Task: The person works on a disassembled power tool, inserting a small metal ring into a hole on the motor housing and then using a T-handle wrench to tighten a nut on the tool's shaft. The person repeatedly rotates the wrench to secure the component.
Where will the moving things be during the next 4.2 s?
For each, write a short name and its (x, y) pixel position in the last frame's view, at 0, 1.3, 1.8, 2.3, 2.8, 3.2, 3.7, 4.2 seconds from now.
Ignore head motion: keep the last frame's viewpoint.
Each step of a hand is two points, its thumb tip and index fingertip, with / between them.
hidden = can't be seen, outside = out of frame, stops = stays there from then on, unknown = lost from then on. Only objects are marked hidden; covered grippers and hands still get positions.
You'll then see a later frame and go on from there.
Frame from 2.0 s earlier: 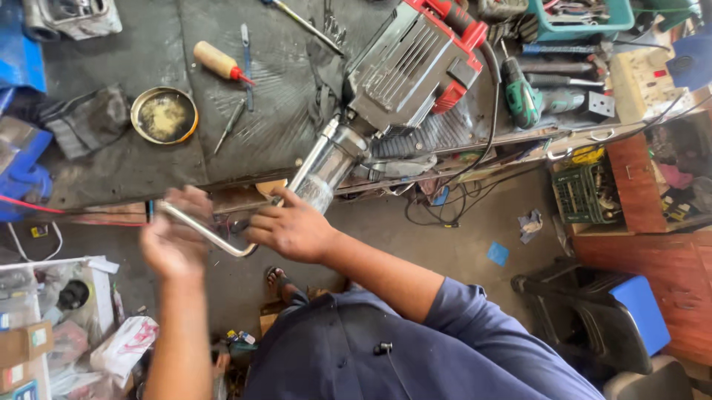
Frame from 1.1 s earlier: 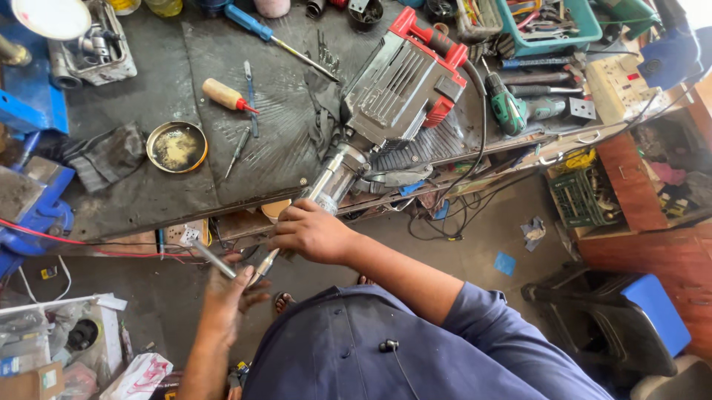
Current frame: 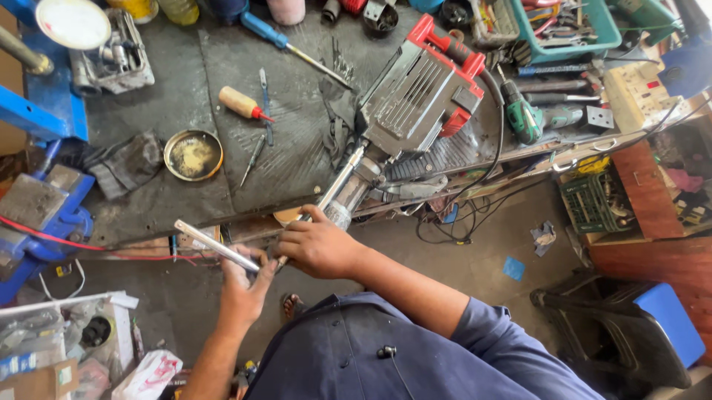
L-shaped steel socket wrench: (280, 262) (329, 201) (324, 203) stops
left hand: (277, 260)/(255, 247) (316, 313)/(311, 291) (346, 309)/(335, 281) (277, 235)/(286, 247) (314, 262)/(330, 275) (231, 222)/(238, 226) (351, 311)/(356, 295) (315, 280)/(353, 277)
right hand: (287, 266)/(276, 253) (291, 261)/(290, 254) (293, 261)/(285, 250) (300, 266)/(292, 256) (303, 270)/(297, 258) (299, 267)/(292, 256) stops

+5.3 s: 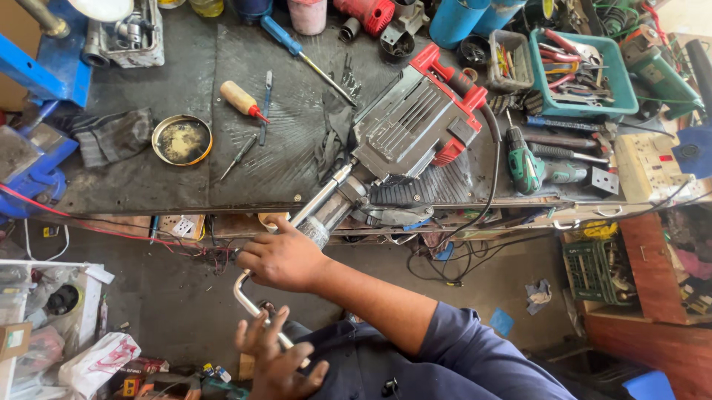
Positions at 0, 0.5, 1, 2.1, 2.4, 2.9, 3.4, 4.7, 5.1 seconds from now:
L-shaped steel socket wrench: (298, 219) (299, 218) (298, 221) (279, 241) (285, 236) (286, 244) (282, 236) (274, 242) (288, 223)
left hand: (316, 353)/(301, 343) (301, 291)/(304, 299) (273, 265)/(281, 269) (231, 234)/(233, 243) (247, 234)/(241, 246) (245, 251)/(247, 258) (232, 233)/(229, 240) (252, 250)/(248, 238) (266, 255)/(257, 250)
right hand: (255, 275)/(249, 263) (256, 274)/(249, 264) (256, 278)/(252, 267) (328, 217)/(318, 187) (390, 128)/(392, 109) (366, 137)/(355, 115) (365, 135)/(355, 113) (277, 252)/(280, 225) (369, 231)/(393, 206)

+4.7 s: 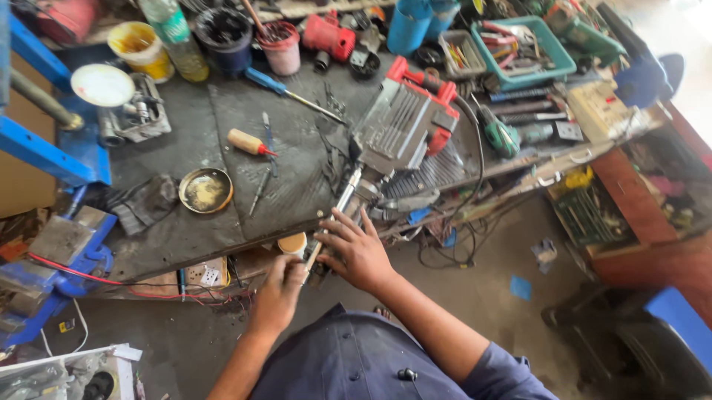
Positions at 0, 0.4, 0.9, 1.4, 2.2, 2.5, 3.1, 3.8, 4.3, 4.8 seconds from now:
L-shaped steel socket wrench: (317, 251) (323, 233) (314, 239) (292, 315) (314, 307) (296, 302) (319, 300) (339, 250) (341, 241) (347, 228)
left hand: (303, 262)/(294, 254) (312, 265)/(302, 264) (302, 278)/(292, 273) (283, 343)/(278, 343) (295, 342)/(288, 343) (284, 336)/(278, 338) (306, 339)/(299, 337) (326, 279)/(326, 286) (320, 267)/(321, 279) (295, 265)/(298, 272)
right hand: (321, 260)/(317, 236) (394, 220)/(410, 192) (418, 199)/(425, 177) (419, 203)/(424, 180) (418, 151)/(409, 144) (404, 181)/(407, 181) (333, 117)/(355, 91) (365, 209)/(355, 222) (362, 206)/(358, 219) (327, 289)/(322, 275)

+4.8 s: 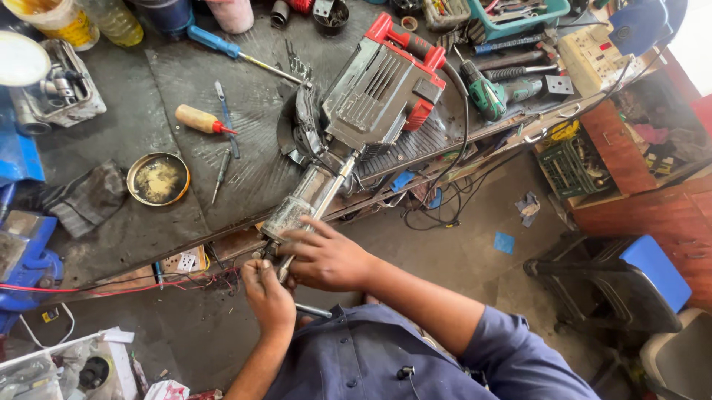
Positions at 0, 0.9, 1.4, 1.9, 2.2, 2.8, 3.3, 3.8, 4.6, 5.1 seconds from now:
L-shaped steel socket wrench: (318, 212) (316, 218) (314, 221) (312, 220) (313, 211) (307, 216) (219, 281) (207, 260) (212, 233) (202, 212)
red and grey demolition hammer: (362, 113) (359, 112) (363, 110) (367, 111) (365, 109) (365, 111) (357, 116) (359, 116) (367, 122) (356, 130)
left hand: (263, 257)/(268, 263) (324, 284)/(321, 285) (322, 275)/(315, 273) (313, 273)/(309, 263) (306, 270)/(305, 256) (281, 250)/(288, 265) (279, 288)/(281, 305) (263, 254)/(233, 235) (236, 240)/(259, 244) (222, 228)/(237, 231)
right hand: (300, 281)/(292, 268) (286, 283)/(279, 273) (280, 279)/(281, 276) (275, 275)/(275, 273) (287, 273)/(274, 262) (457, 145)/(462, 129) (460, 56)/(439, 56) (458, 43)/(424, 45) (444, 14)/(451, 7) (414, 18)/(428, 31)

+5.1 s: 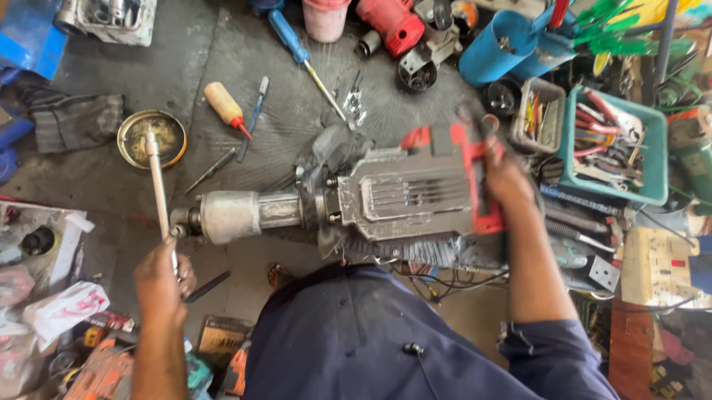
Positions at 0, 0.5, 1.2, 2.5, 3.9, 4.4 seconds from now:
L-shaped steel socket wrench: (161, 206) (176, 224) (226, 269) (262, 248) (267, 282) (275, 265)
red and grey demolition hammer: (373, 198) (380, 200) (380, 201) (380, 204) (386, 194) (388, 187)
left hand: (170, 231)/(185, 241) (174, 265)/(167, 257) (157, 291)/(170, 280) (142, 246)/(168, 244) (134, 287)/(137, 284) (234, 355)/(243, 329)
right hand: (491, 134)/(500, 149) (451, 169)/(478, 137) (272, 252)/(264, 248) (186, 302)/(177, 269) (206, 324)/(202, 312) (205, 308)/(207, 304)

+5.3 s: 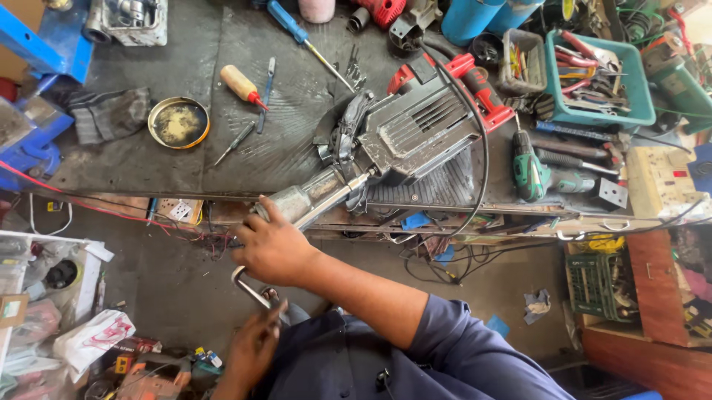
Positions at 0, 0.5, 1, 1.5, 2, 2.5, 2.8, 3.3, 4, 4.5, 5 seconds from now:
left hand: (281, 320)/(289, 298) (188, 249)/(192, 240) (227, 230)/(245, 239) (220, 264)/(259, 282) (181, 218)/(182, 229) (274, 268)/(282, 260) (198, 232)/(197, 222) (223, 237)/(236, 232) (257, 246)/(253, 241) (187, 199)/(212, 201) (169, 201)/(169, 214)

